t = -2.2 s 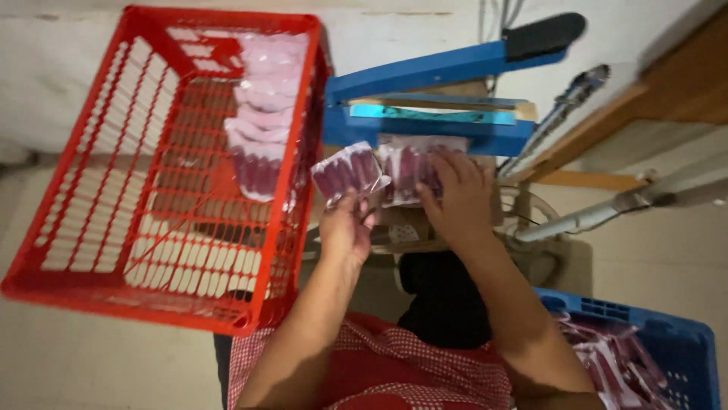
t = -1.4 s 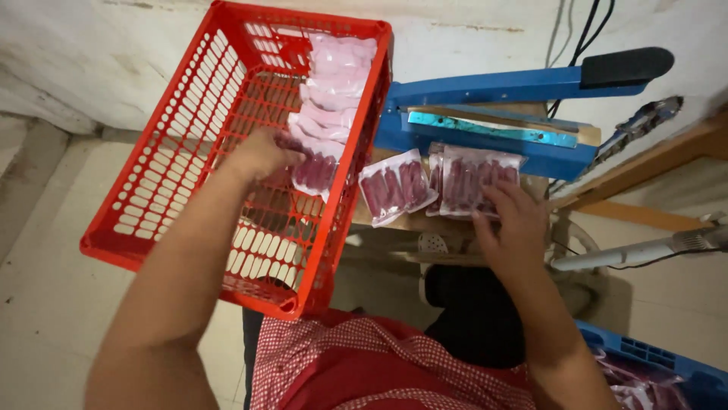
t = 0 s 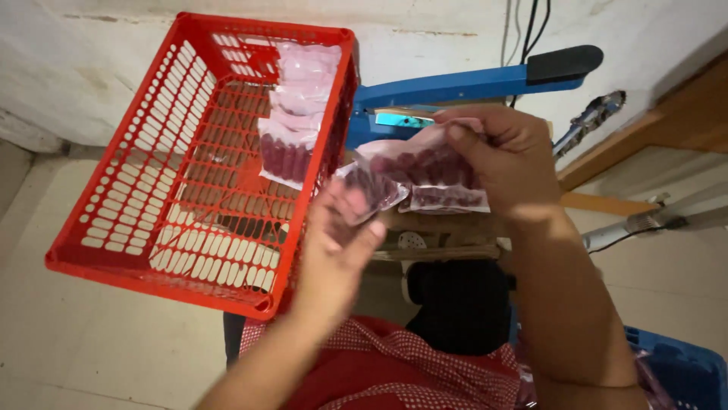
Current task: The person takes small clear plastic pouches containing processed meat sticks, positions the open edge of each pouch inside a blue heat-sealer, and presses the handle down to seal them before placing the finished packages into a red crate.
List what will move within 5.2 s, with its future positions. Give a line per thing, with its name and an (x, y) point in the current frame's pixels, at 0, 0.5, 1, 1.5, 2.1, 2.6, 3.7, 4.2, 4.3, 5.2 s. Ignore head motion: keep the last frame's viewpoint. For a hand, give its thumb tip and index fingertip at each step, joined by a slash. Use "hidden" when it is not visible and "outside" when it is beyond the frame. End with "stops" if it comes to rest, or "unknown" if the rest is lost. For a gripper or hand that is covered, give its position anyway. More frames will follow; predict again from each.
blue heat-sealer lever with black grip: (478, 82) (478, 82) (478, 82) (478, 82) (469, 103) (459, 111) (463, 106) (468, 97) (473, 89) (481, 80)
clear pouch of meat sticks: (423, 163) (481, 172) (468, 138) (464, 140) (461, 148) (459, 150) (464, 154) (462, 142) (464, 139) (373, 181)
left hand: (385, 227)/(342, 181) (469, 188)/(456, 175) (456, 135)/(443, 134) (451, 146)/(443, 138) (447, 149)/(437, 144) (447, 146)/(438, 142) (452, 147)/(441, 145) (453, 146)/(441, 141) (454, 144)/(445, 140) (405, 257)/(407, 224)
right hand: (448, 125)/(445, 115) (523, 131)/(513, 129) (502, 110)/(510, 107) (652, 20)/(637, 19) (543, 71)/(566, 40) (540, 87)/(541, 66) (545, 91)/(535, 58) (562, 54)/(558, 76) (574, 50)/(564, 65) (427, 159)/(432, 143)

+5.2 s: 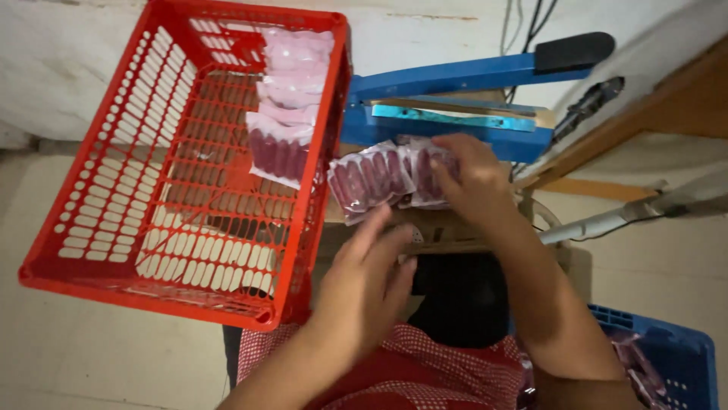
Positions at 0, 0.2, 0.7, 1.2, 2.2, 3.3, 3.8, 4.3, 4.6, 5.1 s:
blue heat-sealer lever with black grip: (480, 73) (480, 73) (480, 73) (480, 73) (480, 73) (480, 73) (473, 90) (466, 94) (474, 85) (470, 92)
clear pouch of meat sticks: (279, 151) (279, 151) (274, 154) (297, 113) (454, 159) (462, 127) (459, 137) stops
left hand: (408, 267)/(409, 232) (286, 187)/(285, 159) (256, 136)/(243, 132) (253, 63)/(218, 70) (434, 185)/(429, 167) (447, 138)/(439, 137) (442, 145)/(438, 141) (443, 143)/(433, 147) stops
right hand: (426, 158)/(431, 140) (446, 171)/(447, 155) (448, 185)/(447, 166) (370, 138)/(376, 96) (518, 115)/(509, 127) (662, 24)/(648, 25) (548, 58)/(574, 27) (550, 77)/(542, 57) (553, 48)/(567, 32) (547, 73)/(558, 37)

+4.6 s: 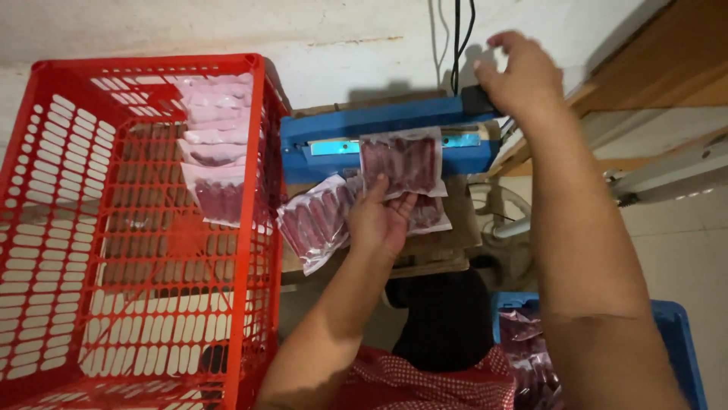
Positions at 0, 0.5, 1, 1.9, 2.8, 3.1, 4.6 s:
blue heat-sealer lever with black grip: (405, 115) (403, 123) (403, 123) (413, 103) stops
clear pouch of meat sticks: (403, 163) (403, 168) (403, 168) (402, 149) (323, 220) stops
clear pouch of meat sticks: (214, 195) (214, 195) (214, 195) (214, 195) (214, 195) (226, 199) (388, 213)
left hand: (385, 176)/(381, 178) (386, 177)/(378, 179) (387, 177)/(382, 178) (386, 164)/(371, 164) (194, 230)/(175, 213) (220, 196)/(191, 174) (395, 265)/(362, 222)
right hand: (479, 64)/(491, 45) (479, 88)/(484, 49) (482, 97)/(472, 57) (426, 154)/(443, 125) (307, 251)/(306, 207) (325, 245)/(320, 212) (424, 180)/(407, 177)

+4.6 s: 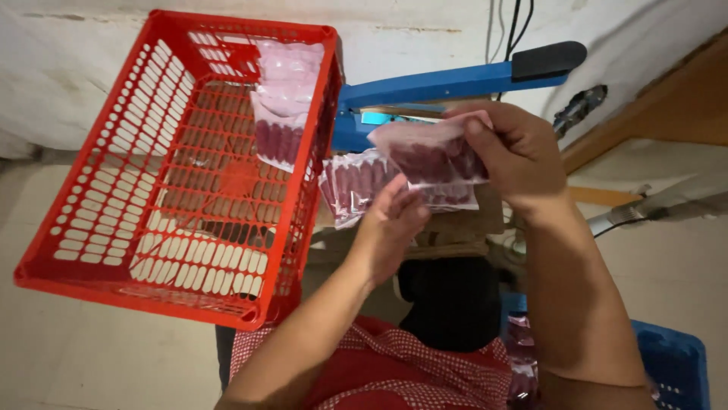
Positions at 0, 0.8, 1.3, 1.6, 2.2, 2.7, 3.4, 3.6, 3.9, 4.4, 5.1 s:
blue heat-sealer lever with black grip: (464, 81) (464, 81) (464, 81) (466, 80) (448, 108) (450, 97) (451, 102) (452, 103) (453, 100) (464, 78) (464, 78)
clear pouch of meat sticks: (432, 151) (456, 137) (451, 133) (452, 134) (449, 142) (448, 140) (452, 144) (452, 145) (453, 144) (449, 137) (395, 166)
left hand: (426, 210)/(400, 179) (438, 138)/(426, 142) (432, 139)/(426, 142) (432, 140)/(427, 140) (430, 142)/(426, 144) (429, 142)/(424, 144) (430, 143)/(427, 145) (430, 144)/(428, 148) (431, 143)/(427, 145) (430, 138)/(420, 140) (390, 183)/(365, 142)
right hand: (470, 118)/(456, 117) (489, 103)/(487, 109) (625, 46)/(600, 49) (541, 32)/(563, 19) (516, 79)/(526, 54) (520, 60)/(537, 44) (533, 86)/(523, 57) (534, 87)/(517, 60) (537, 80)/(530, 55) (574, 91)/(572, 86) (406, 176)/(415, 163)

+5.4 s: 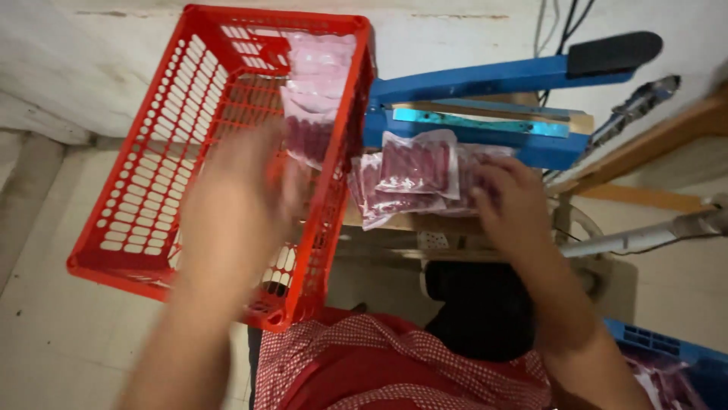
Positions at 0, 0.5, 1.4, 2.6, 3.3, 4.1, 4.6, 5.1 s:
clear pouch of meat sticks: (307, 132) (306, 134) (378, 137) (519, 132) (547, 144) (484, 136) (478, 124) (462, 125)
left hand: (294, 166)/(283, 124) (301, 124)/(289, 107) (350, 120)/(318, 90) (492, 112)/(483, 101) (521, 163)/(515, 151) (459, 133)/(448, 128) (457, 119)/(450, 120) (435, 122)/(420, 118)
right hand: (476, 191)/(475, 173) (478, 210)/(485, 189) (377, 136)/(384, 131) (615, 95)/(590, 91) (629, 101)/(607, 116) (544, 95)/(543, 95) (509, 129)/(528, 113) (484, 129)/(503, 114)

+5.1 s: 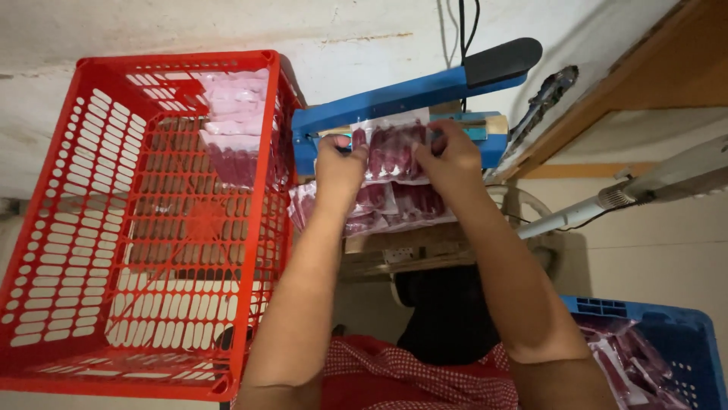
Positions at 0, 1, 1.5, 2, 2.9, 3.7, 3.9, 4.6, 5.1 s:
clear pouch of meat sticks: (391, 147) (393, 148) (392, 151) (391, 153) (408, 176) (417, 181) (421, 184) (408, 149) (408, 148)
left hand: (364, 149)/(350, 146) (399, 186)/(382, 157) (403, 188)/(389, 146) (411, 190)/(386, 152) (399, 192)/(375, 153) (370, 213)/(402, 181) (420, 216)/(427, 186) (407, 153)/(402, 155) (402, 152)/(396, 156)
right hand: (411, 150)/(426, 132) (413, 161)/(431, 132) (521, 99)/(530, 86) (476, 126)/(482, 130) (412, 196)/(417, 173) (425, 205)/(429, 178) (431, 204)/(440, 185) (432, 139)/(445, 128) (530, 78)/(537, 73)

